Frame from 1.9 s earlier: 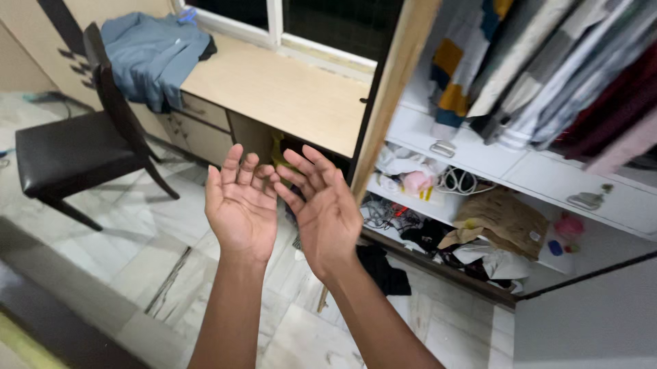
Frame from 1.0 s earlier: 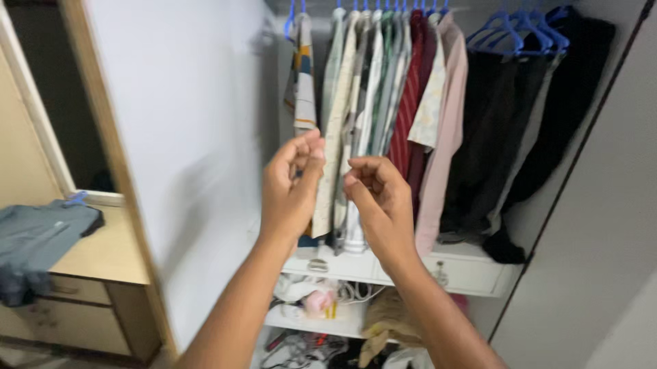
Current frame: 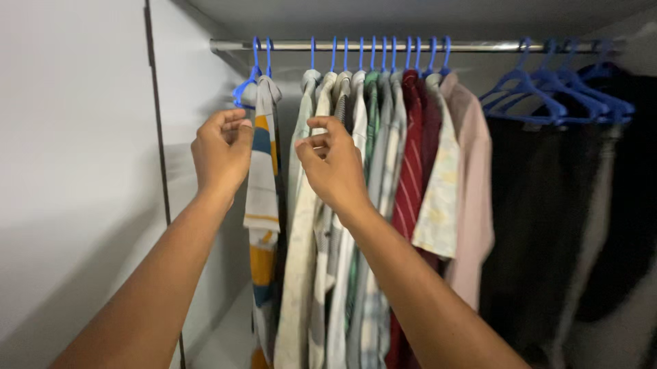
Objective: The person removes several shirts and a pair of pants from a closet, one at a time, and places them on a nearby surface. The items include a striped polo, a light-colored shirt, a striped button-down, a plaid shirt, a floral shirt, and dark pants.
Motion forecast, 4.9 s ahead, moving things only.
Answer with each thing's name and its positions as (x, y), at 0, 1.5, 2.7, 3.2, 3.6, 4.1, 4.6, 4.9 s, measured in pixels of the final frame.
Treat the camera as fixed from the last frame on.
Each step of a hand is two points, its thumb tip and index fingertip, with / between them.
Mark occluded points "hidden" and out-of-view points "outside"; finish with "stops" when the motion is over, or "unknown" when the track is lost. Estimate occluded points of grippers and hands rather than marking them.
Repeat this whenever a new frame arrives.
striped polo shirt on blue hanger: (263, 210) (251, 180) (250, 156) (251, 155) (249, 242) outside outside outside
pale green shirt on blue hanger: (299, 174) (291, 186) (283, 171) (294, 235) (286, 188) (316, 283) (374, 362) outside
left hand: (249, 126)/(244, 117) (266, 90)/(254, 87) (253, 49)/(251, 44) (277, 148)/(265, 133) (306, 254)/(296, 236) (173, 365)/(167, 360) outside outside
right hand: (301, 146)/(310, 125) (286, 103)/(295, 103) (279, 51)/(279, 55) (286, 138)/(289, 122) (313, 217)/(294, 201) (366, 328)/(367, 303) outside outside

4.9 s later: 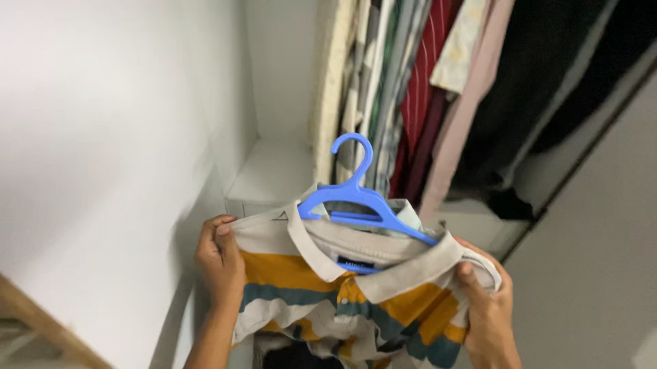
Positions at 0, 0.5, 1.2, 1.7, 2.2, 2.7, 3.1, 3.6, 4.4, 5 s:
striped polo shirt on blue hanger: (344, 307) outside outside outside outside outside outside outside outside outside
pale green shirt on blue hanger: (402, 213) (448, 307) outside outside outside outside outside outside outside outside
left hand: (224, 222)/(233, 220) (241, 352)/(243, 321) outside outside outside outside outside outside outside outside
right hand: (462, 264)/(454, 245) (511, 358)/(512, 361) outside outside outside outside outside outside outside outside

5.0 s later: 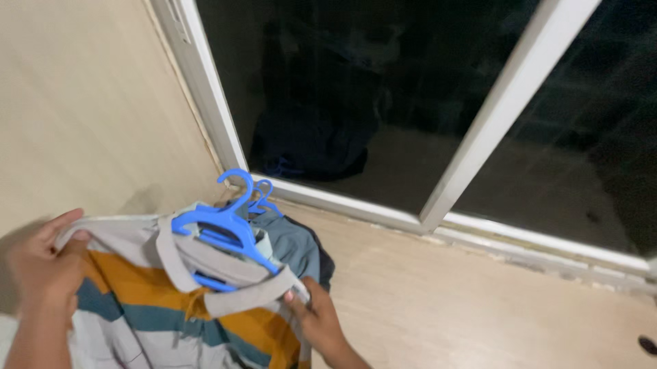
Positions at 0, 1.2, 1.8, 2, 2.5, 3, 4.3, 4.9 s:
striped polo shirt on blue hanger: (185, 318) (235, 298) (231, 302) (228, 306) (204, 309) stops
pale green shirt on blue hanger: (262, 242) hidden hidden hidden hidden hidden outside outside
left hand: (87, 236)/(79, 217) (215, 273)/(208, 262) (220, 272)/(212, 258) (232, 262)/(224, 252) (263, 211)/(261, 200) (312, 219)/(309, 205) unknown
right hand: (285, 295)/(290, 293) (284, 307)/(294, 287) (285, 312)/(293, 289) (293, 299)/(300, 277) (318, 246)/(323, 235) (375, 250)/(374, 235) unknown

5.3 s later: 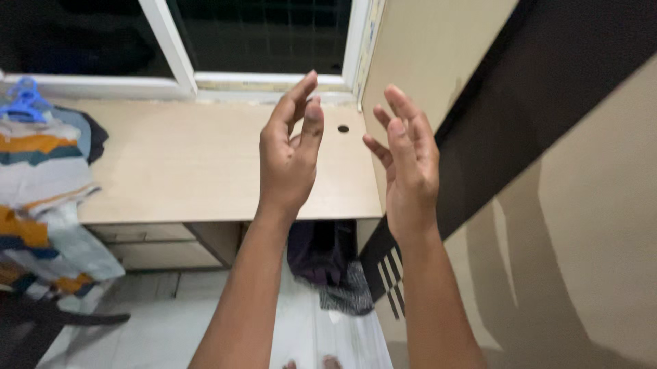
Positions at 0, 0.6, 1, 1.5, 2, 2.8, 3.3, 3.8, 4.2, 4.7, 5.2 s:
left hand: (322, 106)/(315, 77) (494, 306)/(405, 211) outside unknown
right hand: (396, 126)/(392, 94) (548, 257)/(543, 207) outside unknown

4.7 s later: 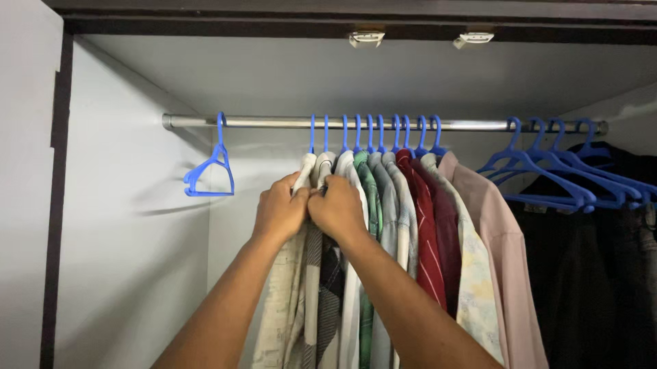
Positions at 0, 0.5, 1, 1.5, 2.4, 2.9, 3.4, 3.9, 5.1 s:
empty blue plastic hanger: (210, 174) (210, 174) (210, 174) (205, 179) (302, 176) (281, 149) (272, 162) (238, 169) (271, 140)
cream patterned shirt on blue hanger: (287, 282) (287, 282) (287, 282) (287, 282) (287, 282) (297, 275) (294, 259) (256, 234) (273, 282)
gray and black plaid shirt on blue hanger: (326, 282) (326, 282) (326, 282) (326, 282) (337, 286) (346, 281) (353, 283) (329, 281) (325, 287)
left hand: (304, 189)/(300, 175) (302, 183)/(296, 196) (255, 172)/(240, 151) (197, 182)/(187, 197) (306, 233)/(303, 206) (300, 201)/(301, 191) (297, 215)/(296, 207) (290, 222)/(296, 207) (281, 181)/(283, 173)
right hand: (315, 191)/(325, 182) (318, 188)/(325, 179) (291, 194)/(331, 171) (304, 196)/(319, 193) (313, 168)/(324, 176) (334, 137)/(347, 133) (317, 155)/(324, 144) (302, 167)/(314, 159) (316, 175)/(323, 182)

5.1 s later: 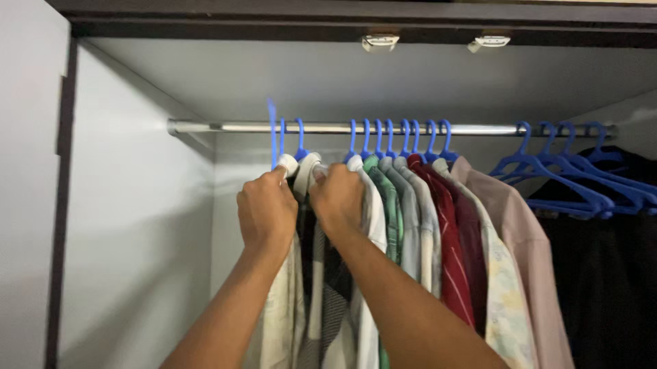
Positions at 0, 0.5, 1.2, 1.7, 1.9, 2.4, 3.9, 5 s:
empty blue plastic hanger: (273, 138) (262, 138) (267, 205) (264, 209) (266, 208) (226, 219) outside outside
cream patterned shirt on blue hanger: (279, 287) (278, 269) (279, 241) (276, 239) (278, 244) (269, 238) outside outside
gray and black plaid shirt on blue hanger: (328, 287) (328, 279) (324, 252) (313, 266) (314, 275) (327, 275) outside outside
left hand: (282, 180)/(284, 172) (286, 165)/(267, 157) (279, 190)/(274, 197) (291, 209)/(290, 196) (276, 216)/(278, 205) (239, 226)/(242, 221) outside unknown
right hand: (317, 173)/(325, 180) (314, 156)/(323, 156) (322, 162)/(326, 152) (278, 187)/(304, 180) (291, 188)/(306, 183) (310, 158)/(322, 156) outside outside

